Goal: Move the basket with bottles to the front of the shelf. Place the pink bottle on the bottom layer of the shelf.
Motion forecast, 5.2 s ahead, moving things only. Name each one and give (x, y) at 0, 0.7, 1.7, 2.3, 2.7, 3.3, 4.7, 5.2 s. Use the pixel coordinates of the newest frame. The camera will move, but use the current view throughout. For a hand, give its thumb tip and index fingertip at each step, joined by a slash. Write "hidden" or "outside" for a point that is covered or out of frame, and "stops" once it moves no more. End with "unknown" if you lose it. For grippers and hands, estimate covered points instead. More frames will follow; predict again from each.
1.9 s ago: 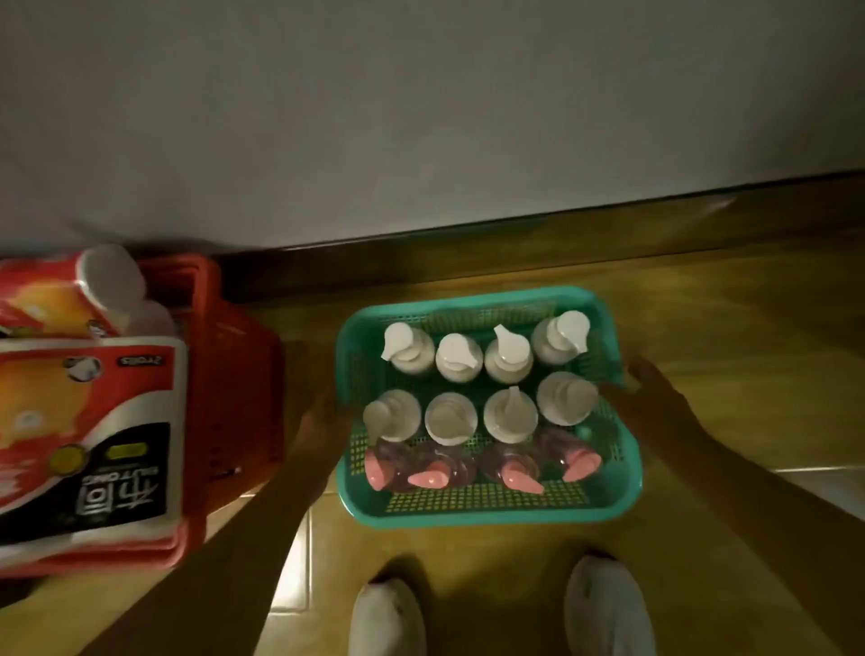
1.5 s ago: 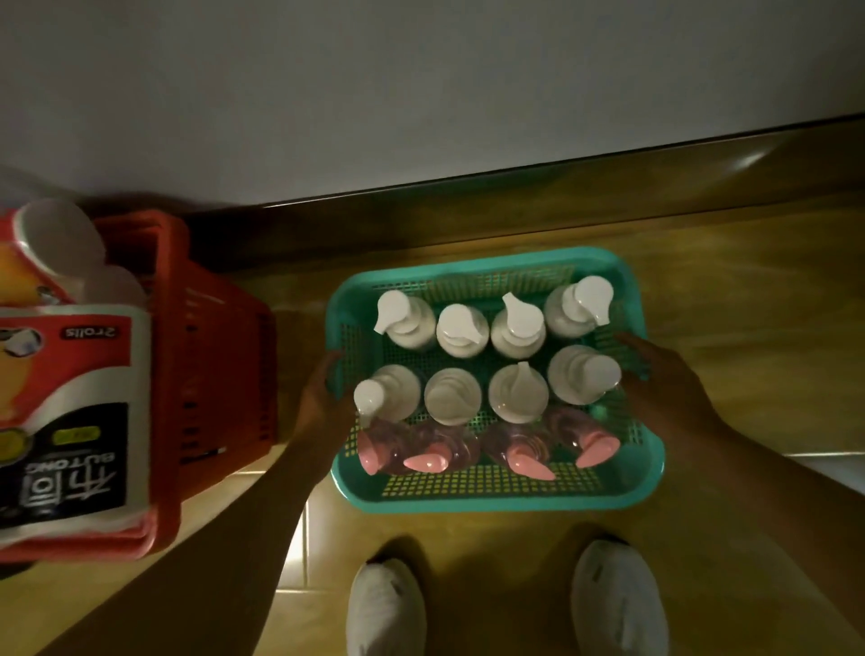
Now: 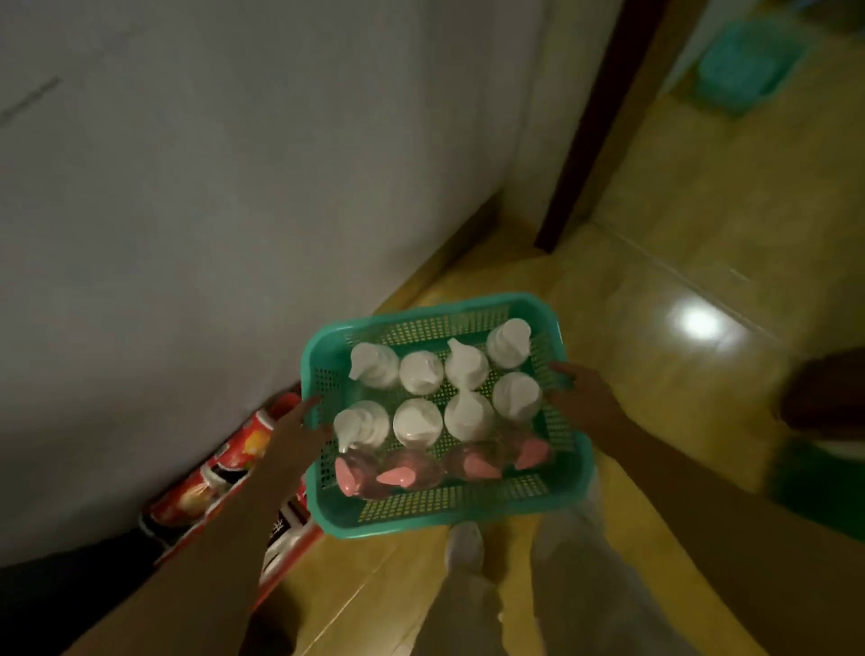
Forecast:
teal plastic basket: (446, 417) outside outside outside outside outside outside outside
pink pump bottle: (524, 449) outside outside outside outside outside outside outside
pink pump bottle: (474, 460) outside outside outside outside outside outside outside
pink pump bottle: (409, 471) outside outside outside outside outside outside outside
pink pump bottle: (358, 475) outside outside outside outside outside outside outside
white pump bottle with blue label: (516, 396) outside outside outside outside outside outside outside
white pump bottle with blue label: (469, 415) outside outside outside outside outside stops
white pump bottle with blue label: (418, 423) outside outside outside outside outside outside outside
white pump bottle with blue label: (362, 426) outside outside outside outside outside outside outside
left hand: (332, 434)/(323, 403) (710, 613)/(712, 555) outside outside outside outside unknown
right hand: (547, 392)/(550, 367) outside outside outside outside outside outside outside

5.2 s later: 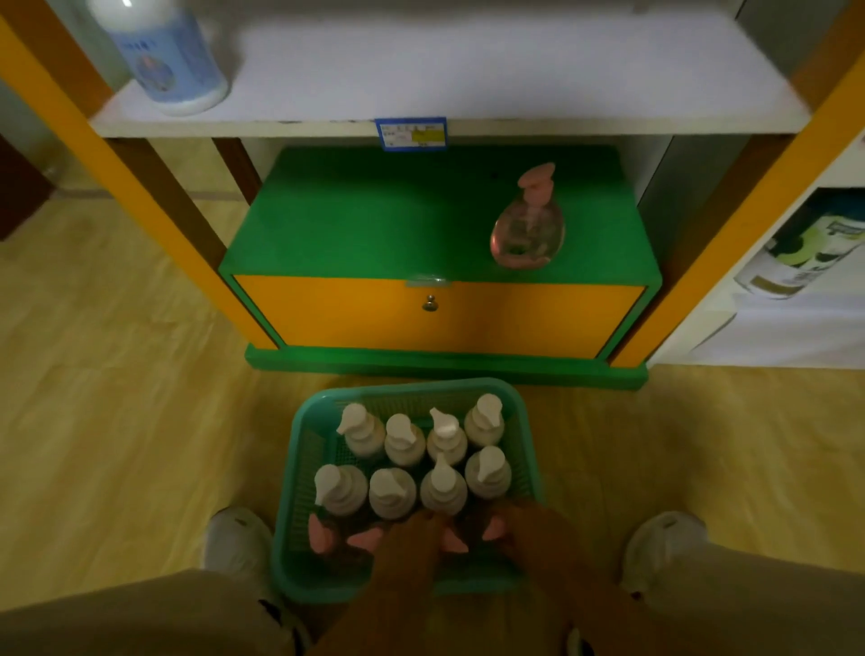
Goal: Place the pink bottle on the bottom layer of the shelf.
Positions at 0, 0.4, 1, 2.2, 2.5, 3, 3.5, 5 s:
pink pump bottle: (492, 527) (499, 529) (549, 368) (616, 226) stops
pink pump bottle: (452, 508) (455, 472) (462, 389) (480, 319) (475, 302) (436, 278) (433, 220) (440, 221)
right hand: (491, 537)/(476, 530) (510, 536)/(493, 539) (568, 331)/(566, 290) (635, 189)/(635, 180) (645, 190)/(655, 158) (419, 285)/(428, 259) (423, 200)/(433, 206) (391, 547)/(388, 531)

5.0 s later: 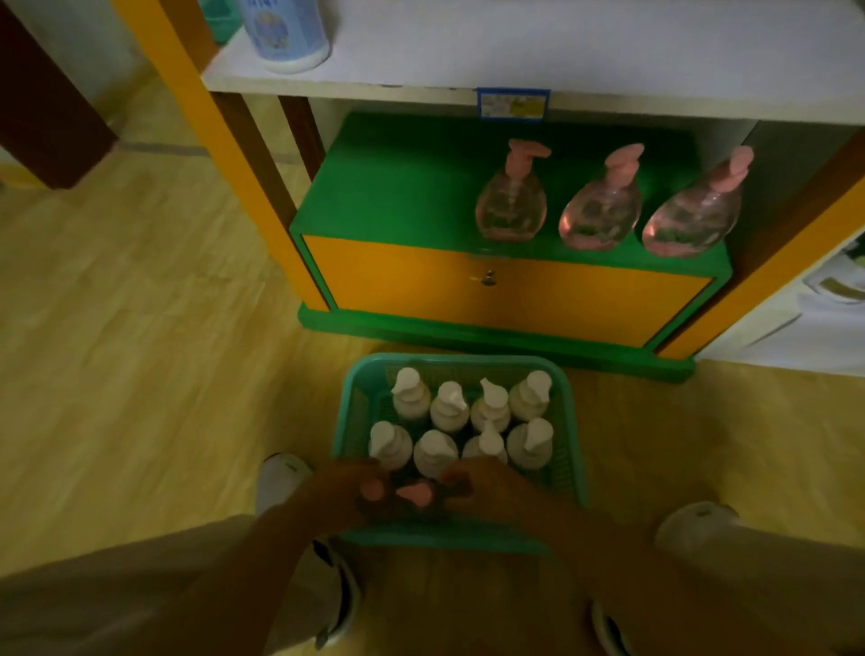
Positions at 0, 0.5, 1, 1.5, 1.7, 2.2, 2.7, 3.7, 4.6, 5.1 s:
pink pump bottle: (420, 495) (418, 497) (421, 489) (458, 306) (471, 259) (433, 218) (417, 191) (411, 176) stops
pink pump bottle: (374, 491) (375, 494) (379, 491) (396, 347) (411, 311) (357, 268) (352, 258) (338, 238) (300, 219) (317, 186)
left hand: (380, 498)/(389, 477) (381, 492)/(388, 477) (381, 488)/(387, 468) (375, 323)/(379, 300) (388, 268)/(394, 242) (340, 224)/(348, 203) (339, 220)/(348, 204) (328, 192)/(336, 176) (304, 148)/(291, 147) (264, 145)/(261, 119)
right hand: (442, 500)/(438, 486) (408, 499)/(419, 487) (418, 481)/(415, 468) (469, 289)/(460, 259) (481, 213)/(474, 196) (426, 182)/(421, 157) (406, 154)/(393, 135) (350, 226)/(352, 185) unknown

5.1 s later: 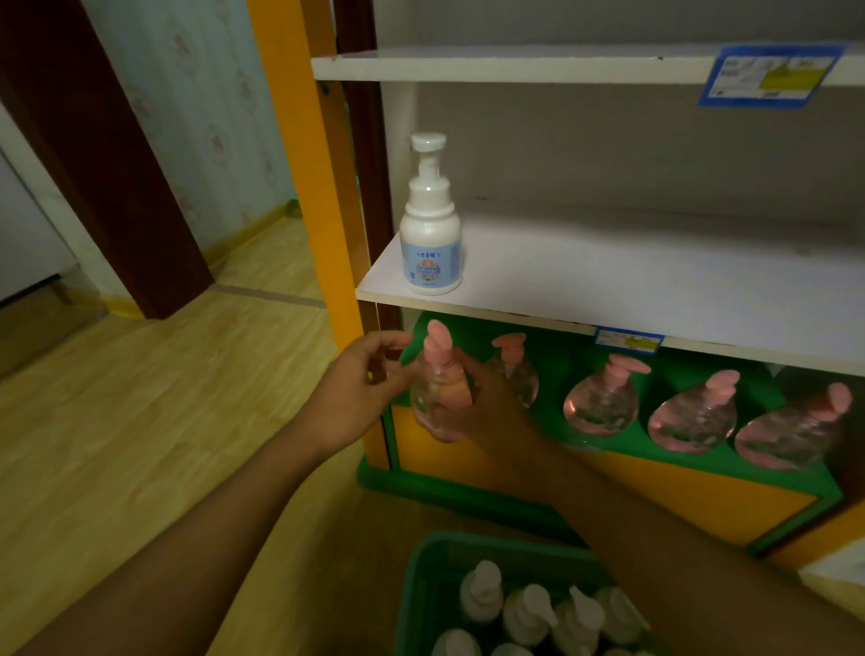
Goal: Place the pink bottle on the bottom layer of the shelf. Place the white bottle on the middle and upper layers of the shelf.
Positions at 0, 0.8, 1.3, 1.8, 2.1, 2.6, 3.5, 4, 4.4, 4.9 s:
pink pump bottle: (441, 385) (431, 364) stops
white pump bottle with blue label: outside outside outside outside outside outside (755, 428) (796, 323) (863, 279) (809, 282)
white pump bottle with blue label: outside outside outside outside outside outside (741, 458) (791, 412) (831, 387) (793, 381)
left hand: (420, 364)/(413, 338) (392, 436)/(408, 428) (399, 438)/(413, 432) (503, 541)/(514, 523) outside/(583, 642) outside/(578, 643) (801, 358)/(789, 321) (863, 298)/(837, 267) outside (833, 308)/(828, 263)
right hand: (424, 411)/(428, 355) (428, 359)/(430, 359) (427, 368)/(442, 340) (540, 504)/(532, 481) (643, 640)/(629, 627) outside outside outside outside outside

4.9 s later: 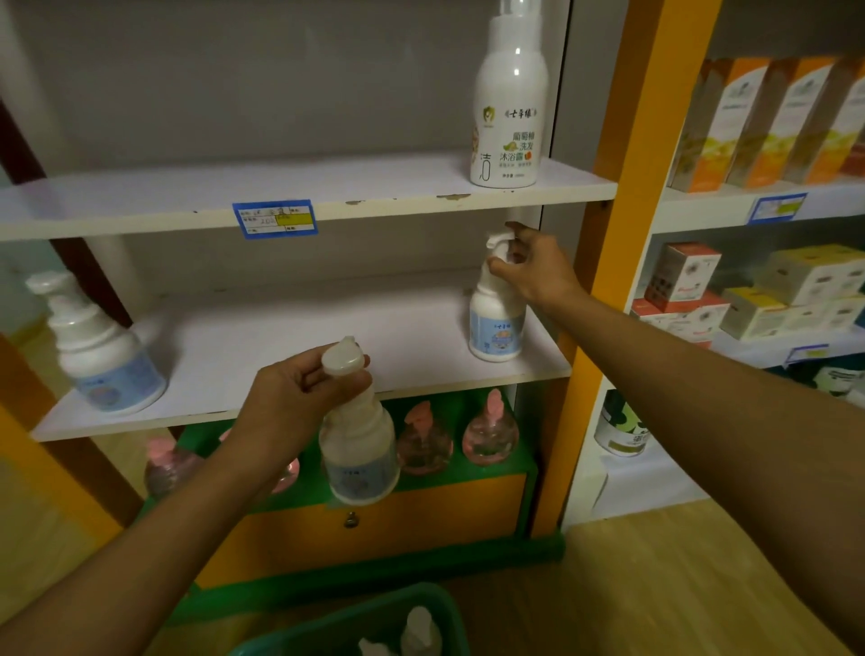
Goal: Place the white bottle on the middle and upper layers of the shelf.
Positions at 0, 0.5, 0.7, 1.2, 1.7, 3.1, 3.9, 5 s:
white pump bottle with blue label: (357, 433) (363, 421) (359, 408) (352, 396) (412, 318) (417, 309) stops
white pump bottle with blue label: outside outside outside outside outside outside outside (267, 511)
white pump bottle with blue label: outside outside outside outside outside outside outside (171, 557)
left hand: (361, 375)/(362, 340) (371, 362)/(361, 325) (378, 341)/(363, 312) (373, 337)/(353, 303) (302, 421)/(318, 398) (303, 497)/(306, 462) outside (159, 482)/(162, 455)
right hand: (486, 262)/(507, 224) (501, 264)/(531, 219) (417, 336)/(430, 295) (334, 377)/(353, 336) (395, 290)/(411, 274) (337, 459)/(339, 428) outside (269, 453)/(277, 444)

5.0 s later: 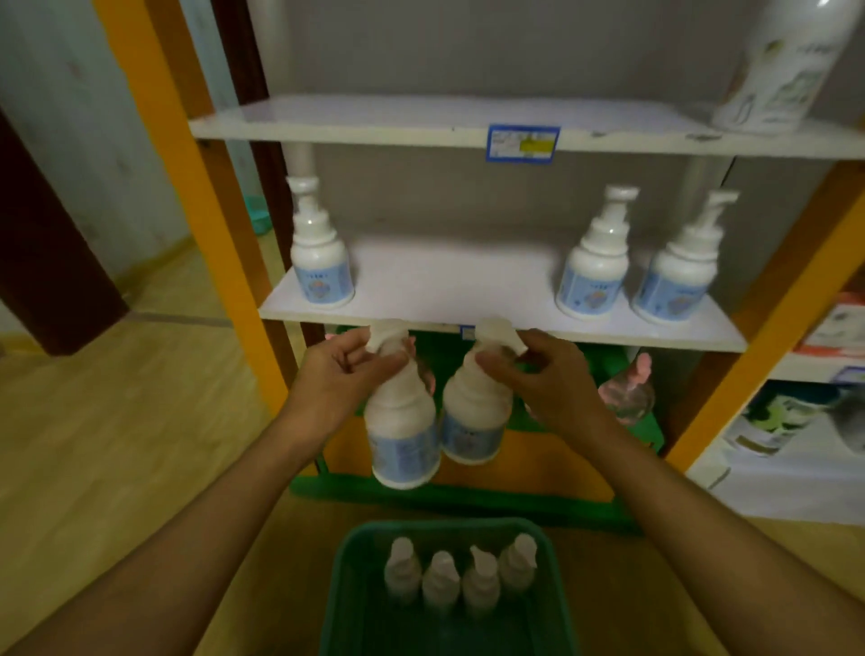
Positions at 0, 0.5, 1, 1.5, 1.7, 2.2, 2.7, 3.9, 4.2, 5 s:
white pump bottle with blue label: (477, 402) (484, 297) (506, 263) stops
white pump bottle with blue label: (401, 419) (388, 377) (399, 366) (413, 355) (417, 336) (415, 330) (421, 263) stops
left hand: (400, 359)/(408, 337) (400, 315)/(400, 296) (406, 308)/(413, 292) (426, 295)/(428, 274) (436, 270)/(414, 242) (447, 268)/(412, 233) (339, 329)/(350, 321) (351, 347)/(363, 335) (406, 356)/(412, 328) (492, 579)/(486, 538)
right hand: (482, 356)/(488, 350) (484, 243)/(493, 228) (506, 208)/(512, 200) (519, 217)/(553, 178) (502, 266)/(512, 248) (393, 308)/(411, 276) (400, 243)/(424, 224) (411, 257)/(453, 208) (440, 321)/(445, 286) (514, 572)/(524, 527)

